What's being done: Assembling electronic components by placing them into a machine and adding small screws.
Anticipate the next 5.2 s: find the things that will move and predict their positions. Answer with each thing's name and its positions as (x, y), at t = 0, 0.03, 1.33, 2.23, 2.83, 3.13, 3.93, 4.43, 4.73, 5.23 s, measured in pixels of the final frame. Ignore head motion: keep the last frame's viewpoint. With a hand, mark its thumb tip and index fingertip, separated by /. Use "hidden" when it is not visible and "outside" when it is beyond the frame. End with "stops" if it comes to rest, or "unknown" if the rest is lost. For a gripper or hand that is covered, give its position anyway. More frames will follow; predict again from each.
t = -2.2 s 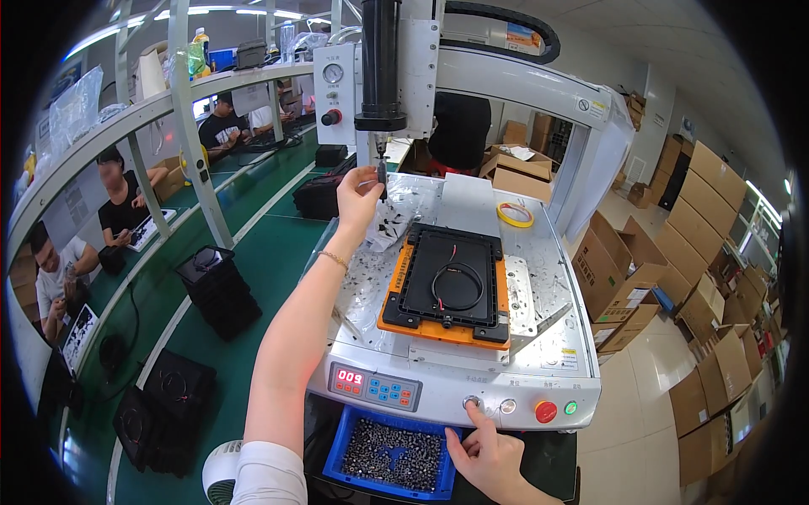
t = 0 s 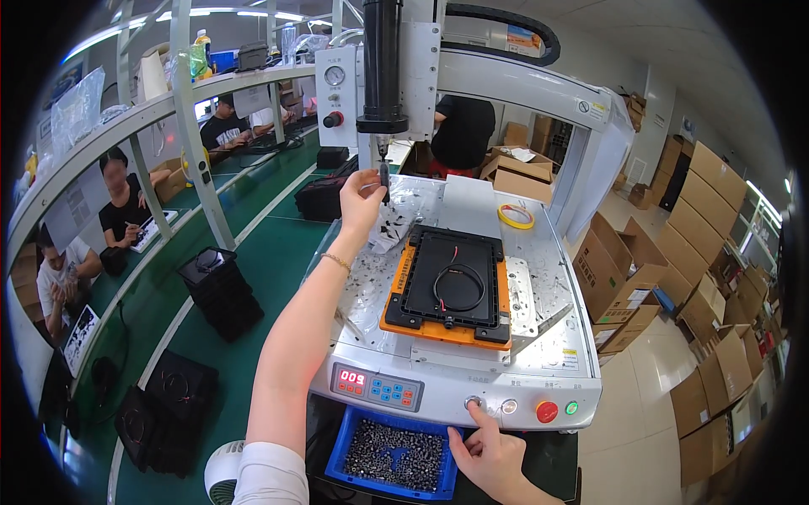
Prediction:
small dark glue syringe: (383, 179) (383, 179) (378, 179) (78, 331) hidden hidden hidden hidden hidden hidden
left hand: (385, 189)/(377, 173) (385, 189)/(378, 172) (381, 190)/(373, 173) (89, 335)/(66, 318) unknown
right hand: (452, 432)/(469, 405) (452, 432)/(469, 405) (450, 438)/(462, 421) (487, 407)/(502, 388) (459, 416)/(473, 404) (459, 420)/(474, 407) (454, 422)/(462, 415) (453, 421)/(458, 412) (455, 426)/(458, 418) (452, 452)/(456, 444)

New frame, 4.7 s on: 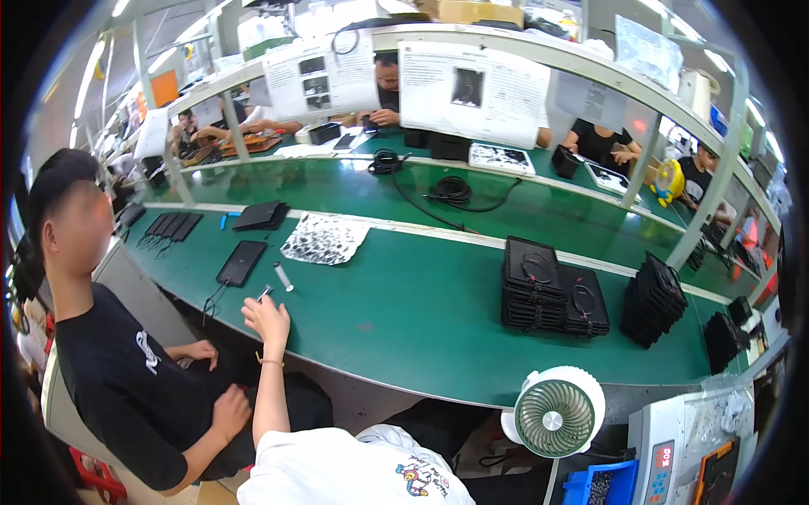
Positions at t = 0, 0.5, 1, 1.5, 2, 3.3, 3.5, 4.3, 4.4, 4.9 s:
black panel with coiled cable: (719, 475) (719, 475) hidden hidden (630, 297) (597, 258) (608, 281) (620, 320) (617, 329) (608, 438)
black panel with coiled cable: (583, 298) (583, 298) (583, 298) (583, 298) (583, 298) hidden (723, 471) (738, 445) stops
left hand: (284, 300)/(271, 299) (472, 447)/(498, 448) (542, 492)/outside (648, 338)/(655, 354) (607, 239)/(642, 257) (567, 207)/(599, 219) (587, 224)/(616, 240) (624, 258)/(662, 305) (625, 265)/(660, 310) (638, 351)/(655, 432)

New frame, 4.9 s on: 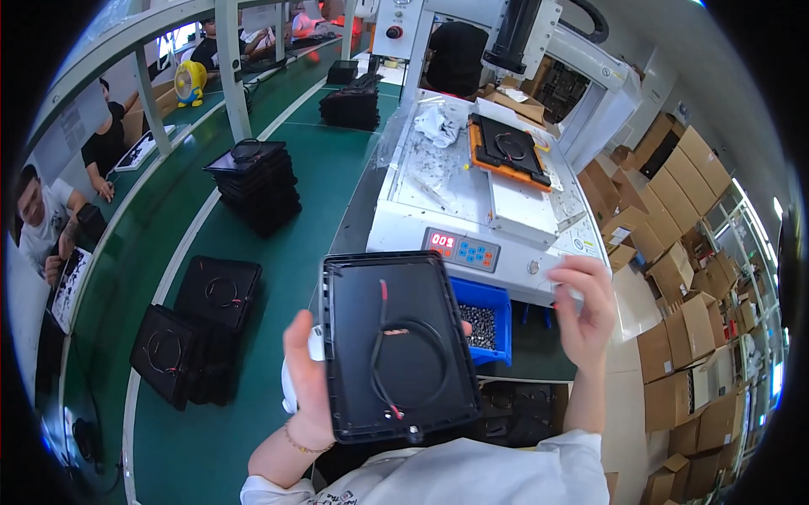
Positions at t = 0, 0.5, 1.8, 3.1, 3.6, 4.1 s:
black panel with coiled cable: (398, 345) (433, 359) (241, 311) (304, 313) (307, 314) (317, 323)
left hand: (298, 298)/(422, 285) (394, 327)/(465, 335) (181, 347)/(264, 236) (263, 381)/(346, 257) (279, 383)/(352, 265) (299, 376)/(365, 269)
right hand: (558, 291)/(554, 277) (483, 357)/(491, 338) (427, 440)/(437, 418) (393, 400)/(409, 407) (388, 398)/(387, 391) (400, 403)/(393, 391)

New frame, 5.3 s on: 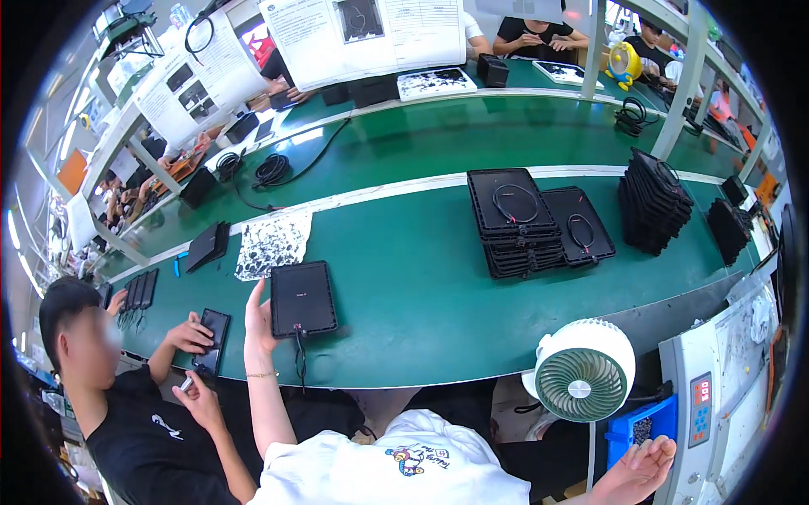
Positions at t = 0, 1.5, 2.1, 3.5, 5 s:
black panel with coiled cable: (659, 170) (659, 178) (694, 311) (677, 348) (574, 223)
left hand: (261, 277)/(297, 285) (638, 164)/(635, 168) (655, 308)/(661, 271) (642, 377)/(652, 318) (507, 122)/(500, 112)
right hand: (669, 464)/(666, 444) (617, 445)/(621, 443) (659, 443)/(673, 439) (608, 433)/(627, 424) (603, 217)/(585, 235)

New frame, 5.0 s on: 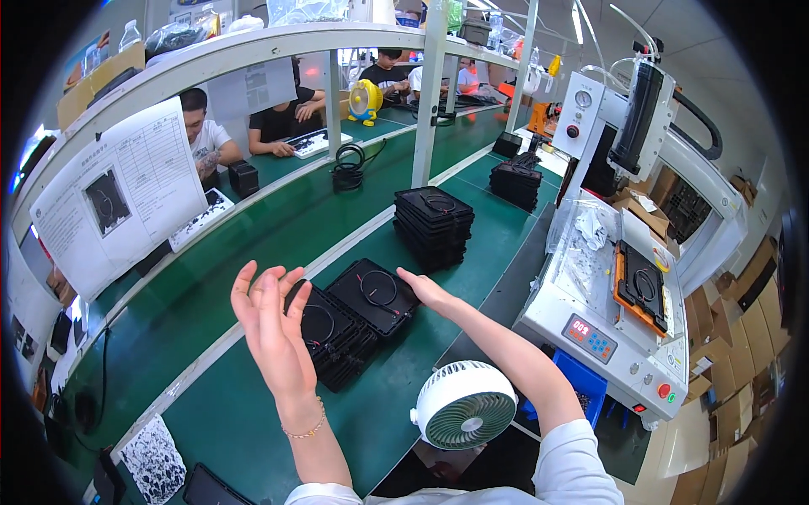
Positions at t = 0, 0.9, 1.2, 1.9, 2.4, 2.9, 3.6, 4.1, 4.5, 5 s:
tall stack of black panels: (432, 229) (422, 228) (436, 231) (427, 234) (455, 244) stops
left hand: (264, 279)/(256, 261) (447, 282)/(434, 279) (426, 270)/(414, 267) (430, 279)/(425, 274) (496, 338)/(504, 311) (507, 473)/(506, 469) (505, 426)/(504, 421) (491, 442)/(489, 436) (482, 474)/(483, 470) (564, 443)/(585, 415)
right hand: (398, 268)/(392, 290) (444, 275)/(462, 251) (438, 270)/(466, 252) (432, 278)/(466, 262) (519, 291)/(520, 263) (665, 101)/(669, 115) (638, 70)/(643, 77) (658, 87)/(676, 102) (646, 258)/(663, 267) (630, 261)/(661, 251)

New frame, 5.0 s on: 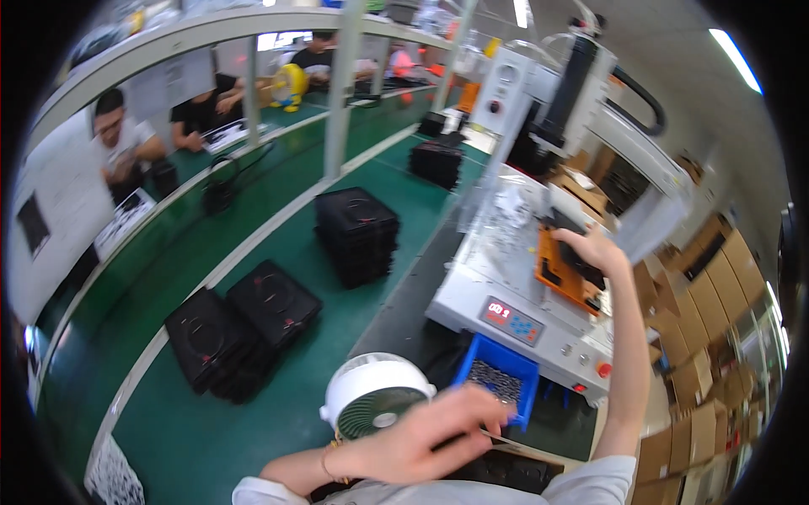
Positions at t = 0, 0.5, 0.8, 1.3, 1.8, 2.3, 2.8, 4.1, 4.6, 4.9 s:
black panel with coiled cable: (578, 252) (287, 275) (185, 271) (188, 276) (192, 276) (247, 271) (268, 275) (450, 417) (416, 382) (354, 351)
black panel with coiled cable: (273, 300) (273, 300) (273, 300) (273, 306) (337, 263) (561, 255) (561, 257) (560, 243) stops
left hand: (475, 441)/(496, 410) (227, 276)/(265, 240) (127, 302)/(146, 258) (131, 299)/(151, 257) (134, 297)/(158, 254) (181, 279)/(215, 247) (198, 275)/(238, 247) (395, 355)/(474, 379) (391, 355)/(452, 362) (323, 357)/(390, 307)
right hand: (547, 236)/(585, 225) (298, 292)/(333, 195) (278, 306)/(288, 270) (275, 344)/(289, 279) (350, 317)/(374, 244) (534, 260)/(565, 275) (545, 246)/(575, 254) (476, 393)/(469, 378) (550, 470)/(545, 469) (466, 488)/(478, 444)

